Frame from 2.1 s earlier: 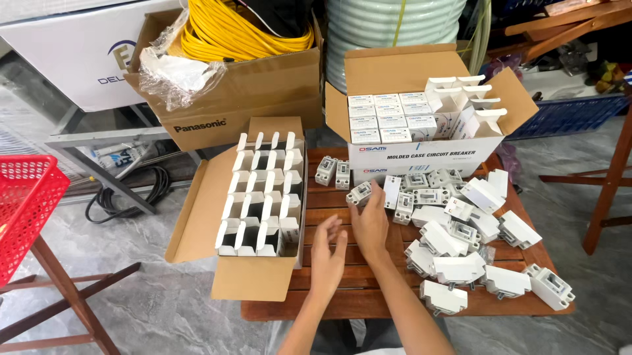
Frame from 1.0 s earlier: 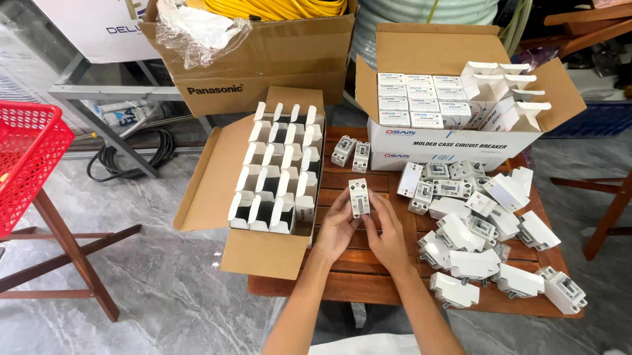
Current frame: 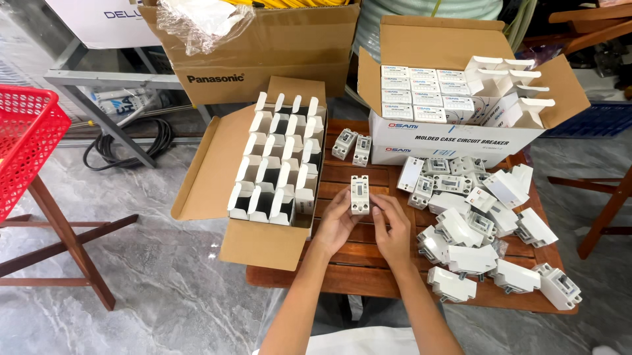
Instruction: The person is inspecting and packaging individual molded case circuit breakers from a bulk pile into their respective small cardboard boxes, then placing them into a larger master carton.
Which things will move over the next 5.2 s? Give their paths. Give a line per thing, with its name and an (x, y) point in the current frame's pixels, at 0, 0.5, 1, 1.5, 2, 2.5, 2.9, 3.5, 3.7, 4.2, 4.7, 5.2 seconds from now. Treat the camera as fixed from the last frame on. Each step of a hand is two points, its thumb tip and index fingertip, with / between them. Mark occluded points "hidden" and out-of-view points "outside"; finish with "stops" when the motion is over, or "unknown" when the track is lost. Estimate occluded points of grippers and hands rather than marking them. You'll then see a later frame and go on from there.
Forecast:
white circuit breaker: (359, 194) (358, 193) (362, 194) (364, 197) (367, 204) (363, 198) (364, 199) (362, 194) (358, 194) (361, 195) (366, 194) (371, 199)
left hand: (350, 192)/(356, 183) (347, 190)/(354, 181) (355, 196)/(354, 181) (352, 194)/(356, 181) (356, 198)/(361, 187) (350, 194)/(357, 184) (353, 194)/(361, 189) (352, 194)/(356, 184) (346, 192)/(352, 183) (352, 195)/(352, 182) (355, 197)/(353, 181) (363, 203)/(361, 190)
right hand: (374, 206)/(368, 194) (365, 214)/(367, 195) (361, 211)/(373, 195) (366, 208)/(376, 188) (374, 208)/(379, 198) (358, 213)/(371, 192) (356, 216)/(372, 200) (365, 210)/(375, 196) (372, 208)/(380, 191) (375, 205)/(377, 190) (378, 202)/(380, 190) (382, 201)/(383, 188)

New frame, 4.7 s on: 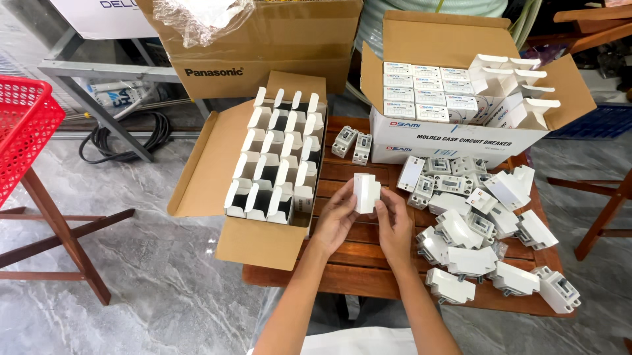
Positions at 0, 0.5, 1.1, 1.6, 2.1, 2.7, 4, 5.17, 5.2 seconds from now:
white circuit breaker: (366, 192) (371, 197) (369, 217) (373, 210) (373, 195) (366, 195) (357, 201) (360, 193) (360, 193)
left hand: (356, 195)/(354, 178) (363, 201)/(361, 188) (369, 218)/(367, 194) (371, 219)/(372, 190) (374, 213)/(366, 186) (357, 193)/(365, 190) (339, 187)/(353, 185) (348, 195)/(349, 182) (348, 195)/(349, 183)
right hand: (378, 201)/(381, 189) (383, 199)/(384, 186) (385, 205)/(384, 183) (395, 200)/(379, 195) (378, 206)/(381, 187) (391, 207)/(371, 196) (350, 221)/(366, 194) (361, 209)/(371, 188) (361, 209)/(371, 188)

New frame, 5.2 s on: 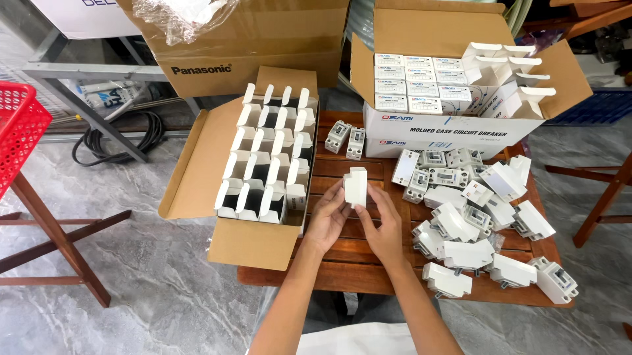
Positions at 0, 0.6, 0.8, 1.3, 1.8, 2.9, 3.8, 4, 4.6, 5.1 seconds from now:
white circuit breaker: (355, 187) (362, 190) (363, 190) (367, 192) (365, 191) (362, 190) (378, 200) (377, 204) (376, 203) (384, 205)
left hand: (343, 190)/(345, 177) (352, 195)/(352, 180) (355, 197)/(353, 180) (364, 205)/(357, 181) (360, 198)/(354, 179) (354, 193)/(352, 178) (366, 196)/(367, 183) (362, 192)/(366, 184) (360, 190)/(365, 184) (373, 192)/(379, 184)
right hand: (356, 204)/(365, 182) (370, 201)/(376, 179) (367, 202)/(375, 178) (370, 199)/(375, 179) (374, 196)/(373, 177) (367, 201)/(367, 186) (372, 206)/(386, 187) (371, 210)/(383, 192) (373, 209)/(383, 194) (378, 211)/(392, 196)

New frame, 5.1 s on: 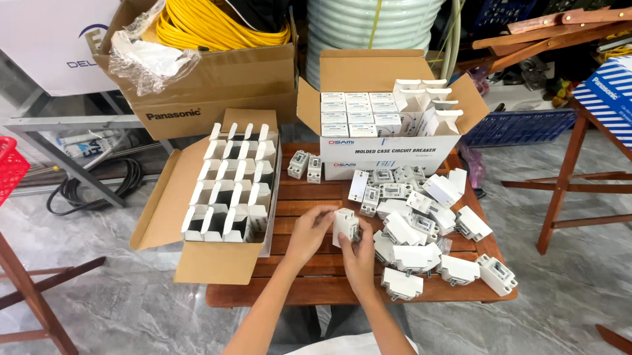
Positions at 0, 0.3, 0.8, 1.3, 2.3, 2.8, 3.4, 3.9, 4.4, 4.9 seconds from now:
white circuit breaker: (346, 227) (347, 229) (356, 235) (353, 237) (323, 247) (322, 235) (316, 240) (318, 239) (316, 251) (319, 252)
small white cardboard box: (411, 112) (411, 112) (414, 106) (413, 90) (307, 235) (308, 251) (308, 254) (311, 257) (317, 254) (319, 254)
left hand: (333, 215)/(339, 207) (361, 175)/(368, 170) (424, 125)/(411, 115) (403, 88)/(398, 76) (328, 256)/(313, 228) (327, 257)/(310, 230) (332, 262)/(311, 233) (334, 264)/(311, 232) (342, 270)/(313, 236) (341, 269)/(313, 237)
right hand: (340, 233)/(352, 218) (342, 234)/(353, 218) (343, 232)/(354, 217) (343, 239)/(352, 220) (329, 257)/(341, 237) (320, 246)/(337, 230) (318, 251)/(322, 227) (319, 253)/(321, 232) (366, 254)/(364, 244) (456, 256)/(465, 260)

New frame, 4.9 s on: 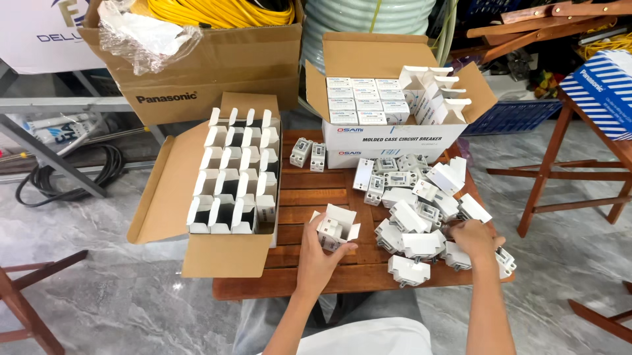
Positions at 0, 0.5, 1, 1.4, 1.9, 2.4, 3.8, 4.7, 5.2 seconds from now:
small white cardboard box: (335, 231) (334, 228) (334, 232) (336, 232) (337, 233) (335, 235) (422, 100) (400, 113) (400, 113)
left hand: (354, 245)/(324, 215) (356, 245)/(322, 214) (351, 247)/(322, 216) (347, 244)/(321, 228) (338, 238)/(332, 235) (332, 236)/(333, 228) (317, 225)/(334, 229) (325, 227)/(337, 230) (327, 226)/(339, 231)
right hand: (456, 232)/(465, 235) (449, 210)/(458, 192) (351, 230)/(352, 227) (365, 235)/(369, 218) (343, 235)/(346, 217) (343, 238)/(338, 231) (410, 104)/(431, 83) (355, 132)/(360, 132) (298, 171)/(298, 140)

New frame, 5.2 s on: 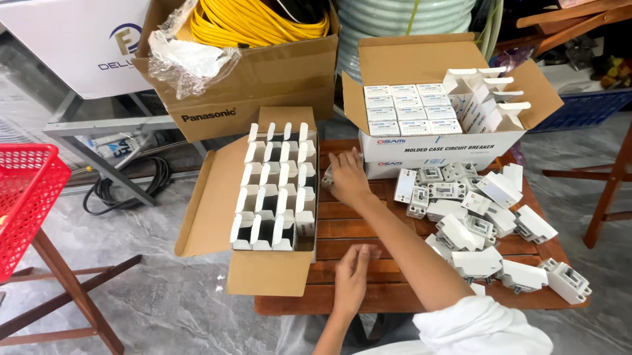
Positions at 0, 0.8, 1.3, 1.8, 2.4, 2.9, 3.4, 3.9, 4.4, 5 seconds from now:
white circuit breaker: (329, 176) (362, 239) (356, 242) (358, 243) (358, 246) (368, 252) (358, 244) (358, 245) (356, 245) (361, 248)
left hand: (364, 247)/(377, 251) (360, 252)/(352, 227) (344, 243)/(347, 228) (347, 246)/(349, 231) (345, 244)/(350, 231) (356, 248)/(362, 234) (347, 242)/(357, 234) (346, 243)/(351, 239) (343, 240)/(353, 232) (349, 241)/(361, 231)
right hand: (332, 184)/(331, 153) (361, 258)/(369, 226) (365, 256)/(365, 233) (368, 258)/(368, 232) (364, 263)/(367, 235) (370, 257)/(375, 232) (372, 254)/(367, 232) (373, 251)/(366, 234) (359, 264)/(359, 236) (356, 265)/(359, 243)

